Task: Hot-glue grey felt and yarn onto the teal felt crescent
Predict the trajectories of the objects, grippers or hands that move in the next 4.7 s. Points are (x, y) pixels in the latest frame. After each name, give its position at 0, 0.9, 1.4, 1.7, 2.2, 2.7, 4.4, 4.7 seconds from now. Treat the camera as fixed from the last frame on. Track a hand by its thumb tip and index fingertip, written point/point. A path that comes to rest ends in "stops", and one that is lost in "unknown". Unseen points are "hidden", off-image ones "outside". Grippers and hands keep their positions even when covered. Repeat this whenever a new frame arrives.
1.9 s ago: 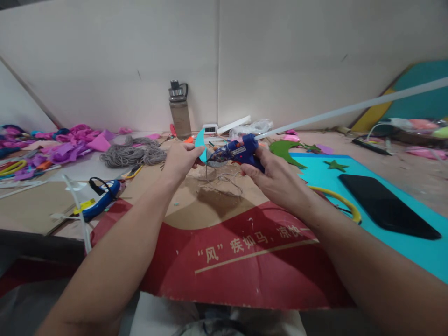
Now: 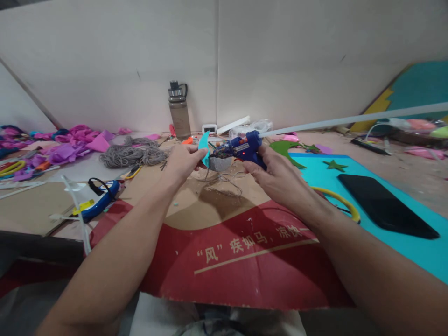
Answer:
blue hot glue gun: (244, 147) (245, 148) (244, 149) (245, 147) (242, 151) (245, 148) (264, 142) (263, 148)
left hand: (206, 151)/(207, 160) (207, 152)/(207, 161) (205, 150)/(205, 160) (207, 152)/(208, 161) (205, 151)/(206, 160) (207, 151)/(208, 161) (204, 148)/(203, 154) (201, 144)/(200, 148)
right hand: (245, 161)/(240, 149) (243, 160)/(242, 150) (244, 162)/(240, 149) (244, 161)/(241, 148) (242, 163)/(237, 149) (245, 161)/(242, 153) (257, 148)/(258, 151) unknown

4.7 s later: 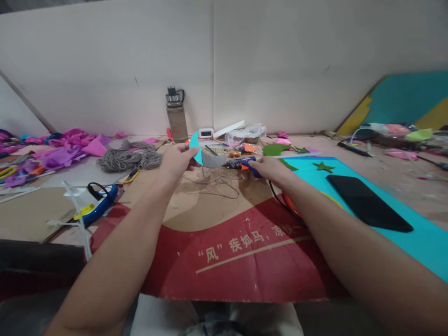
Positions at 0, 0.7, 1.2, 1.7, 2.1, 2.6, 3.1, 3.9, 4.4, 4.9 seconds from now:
blue hot glue gun: (258, 153) (256, 167) hidden hidden hidden hidden hidden hidden hidden hidden
teal and grey felt crescent piece with yarn: (199, 154) (202, 158) (214, 160) (226, 157) (229, 155) (230, 156) (228, 156) (227, 157) (228, 155) (230, 154)
left hand: (200, 149)/(199, 152) (204, 154)/(202, 159) (218, 156)/(213, 165) (227, 165)/(224, 163) (226, 167)/(223, 166) (228, 163)/(224, 163) (225, 159)/(219, 164) (223, 158)/(218, 164) (218, 160)/(223, 158) (221, 158)/(222, 158)

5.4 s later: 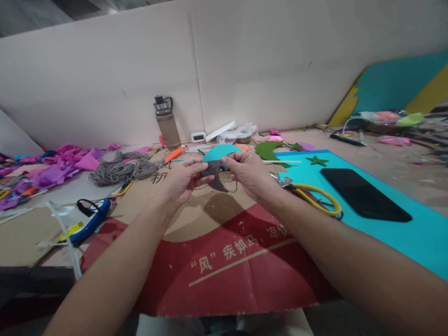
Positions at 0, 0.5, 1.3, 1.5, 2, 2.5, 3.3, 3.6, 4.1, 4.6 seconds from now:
left hand: (208, 165)/(209, 162) (207, 169)/(205, 164) (206, 162)/(207, 161) (205, 161)/(206, 161) (204, 156)/(210, 157) (201, 153)/(210, 158) (205, 150)/(212, 158) (212, 158)/(211, 165) (210, 156)/(213, 159) (213, 159)/(214, 163)
right hand: (220, 157)/(227, 166) (218, 158)/(224, 166) (218, 157)/(225, 164) (219, 158)/(224, 162) (222, 157)/(233, 163) (222, 159)/(236, 163) (222, 156)/(233, 162) (219, 160)/(229, 166) (219, 158)/(230, 165) (215, 161)/(220, 165)

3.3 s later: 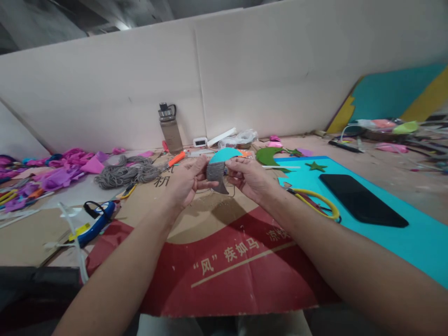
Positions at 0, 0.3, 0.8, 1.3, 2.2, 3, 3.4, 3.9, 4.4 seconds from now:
teal and grey felt crescent piece with yarn: (218, 162) (217, 165) (219, 164) (219, 162) (220, 165) (209, 161) (204, 159) (198, 158) (197, 159)
left hand: (208, 156)/(215, 163) (214, 163)/(213, 169) (213, 161)/(215, 163) (216, 164)/(216, 168) (218, 166)/(216, 172) (211, 165)/(211, 165) (205, 161)/(205, 163) (196, 162)/(199, 160) (196, 162)/(199, 160)
right hand: (224, 161)/(234, 167) (221, 165)/(230, 171) (222, 163)/(232, 170) (218, 166)/(222, 170) (219, 166)/(231, 170) (217, 167)/(218, 169) (215, 172)/(213, 178) (218, 173)/(214, 177) (224, 163)/(224, 169)

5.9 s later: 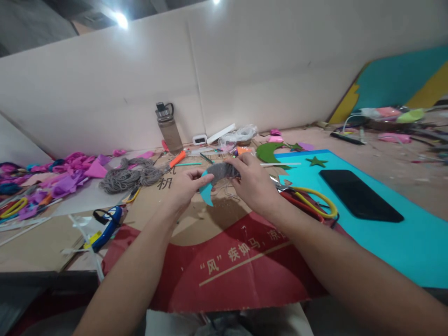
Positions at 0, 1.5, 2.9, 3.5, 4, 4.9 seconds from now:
blue hot glue gun: hidden hidden (240, 161) (242, 155) (243, 145) (228, 162)
teal and grey felt crescent piece with yarn: (212, 176) (210, 171) (187, 164) (186, 164) (192, 165) (194, 166)
left hand: (214, 174)/(212, 177) (208, 170)/(207, 172) (187, 163)/(187, 164) (183, 163)/(183, 163) (192, 170)/(192, 167) (195, 170)/(195, 166)
right hand: (235, 175)/(224, 161) (229, 159)/(225, 164) (241, 174)/(244, 169) (247, 154)/(240, 160) (241, 155)/(242, 154) (228, 176)/(226, 161)

